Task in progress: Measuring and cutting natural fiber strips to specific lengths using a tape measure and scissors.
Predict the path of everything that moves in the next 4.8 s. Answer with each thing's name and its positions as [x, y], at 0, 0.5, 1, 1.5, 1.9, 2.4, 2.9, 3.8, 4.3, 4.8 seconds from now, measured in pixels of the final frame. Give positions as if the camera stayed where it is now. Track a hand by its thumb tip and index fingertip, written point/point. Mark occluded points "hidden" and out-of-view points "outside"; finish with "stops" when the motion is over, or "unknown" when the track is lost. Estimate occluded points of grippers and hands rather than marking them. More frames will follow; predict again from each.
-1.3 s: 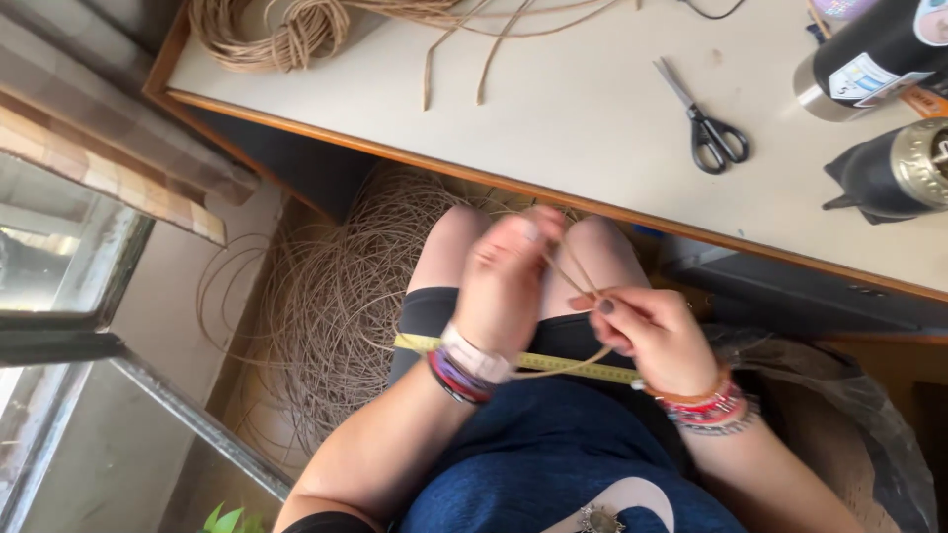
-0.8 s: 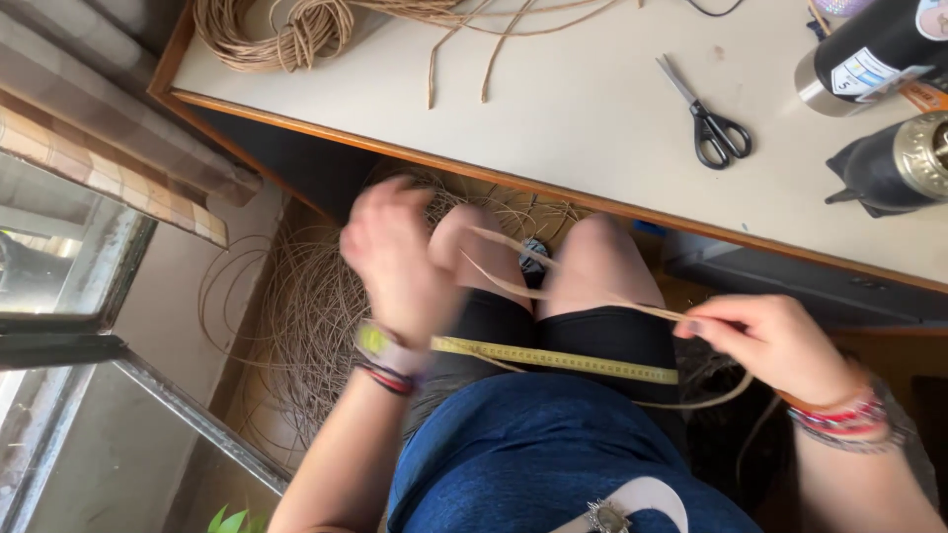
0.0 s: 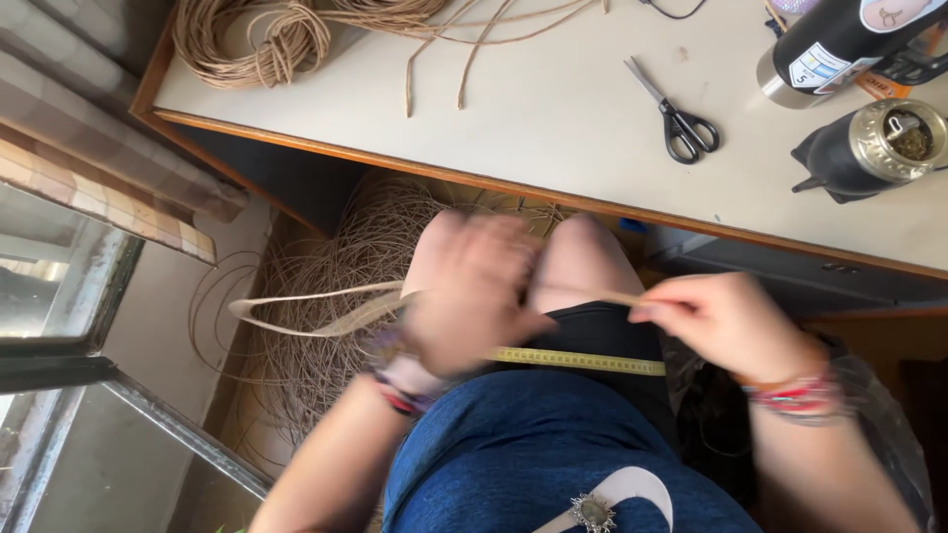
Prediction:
long folded tan fiber strand: [541, 287] [513, 263] [473, 292] [578, 248] [555, 254] [578, 288] [478, 244] [494, 311] [559, 261] [547, 235]
left hand: [532, 308]/[538, 247] [434, 254]/[442, 257] [597, 285]/[595, 284] [579, 248]/[606, 255] [458, 150]/[460, 175] [548, 299]/[548, 268] [442, 249]/[436, 247] [599, 312]/[606, 265] [572, 263]/[585, 280] [557, 237]/[577, 261]
right hand: [651, 310]/[638, 315] [702, 309]/[683, 317] [651, 284]/[637, 287] [598, 250]/[613, 252] [589, 275]/[587, 313] [624, 297]/[630, 308] [725, 297]/[724, 310] [612, 309]/[602, 307] [628, 233]/[608, 225] [596, 246]/[574, 210]

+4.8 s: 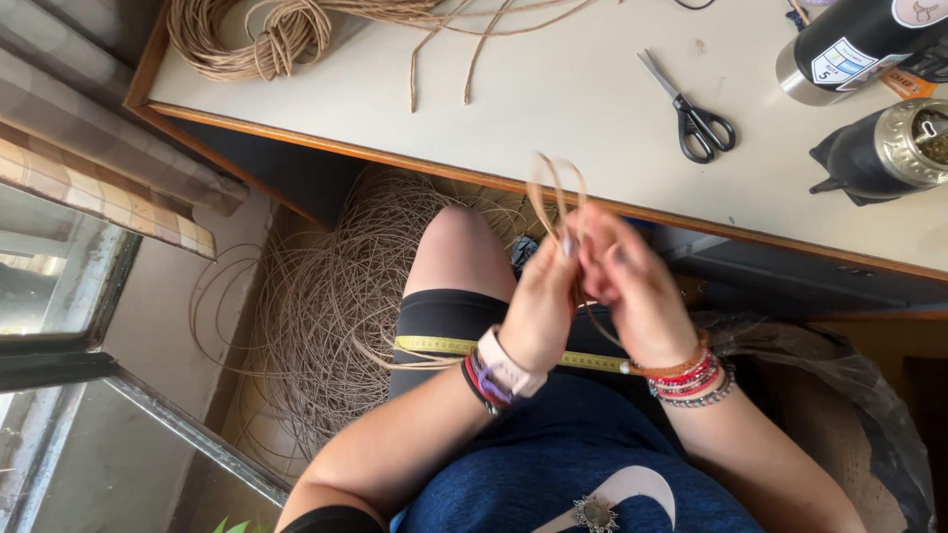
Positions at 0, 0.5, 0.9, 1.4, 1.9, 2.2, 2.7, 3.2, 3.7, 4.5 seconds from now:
long folded tan fiber strand: [560, 237] [564, 262] [506, 305] [512, 272] [526, 274] [583, 299] [593, 266] [549, 267] [554, 286] [552, 290]
left hand: [570, 238]/[591, 265] [326, 170]/[350, 177] [618, 348]/[622, 272] [485, 299]/[497, 268] [449, 278]/[474, 265] [591, 322]/[578, 254] [613, 266]/[619, 291] [470, 160]/[485, 188] [381, 235]/[386, 267] [539, 306]/[548, 253]
right hand: [612, 249]/[587, 210] [692, 298]/[693, 326] [614, 317]/[629, 328] [676, 306]/[682, 312] [702, 313]/[707, 321] [639, 314]/[652, 312] [622, 242]/[600, 236] [577, 302]/[560, 306] [685, 315]/[702, 322] [633, 303]/[642, 310]

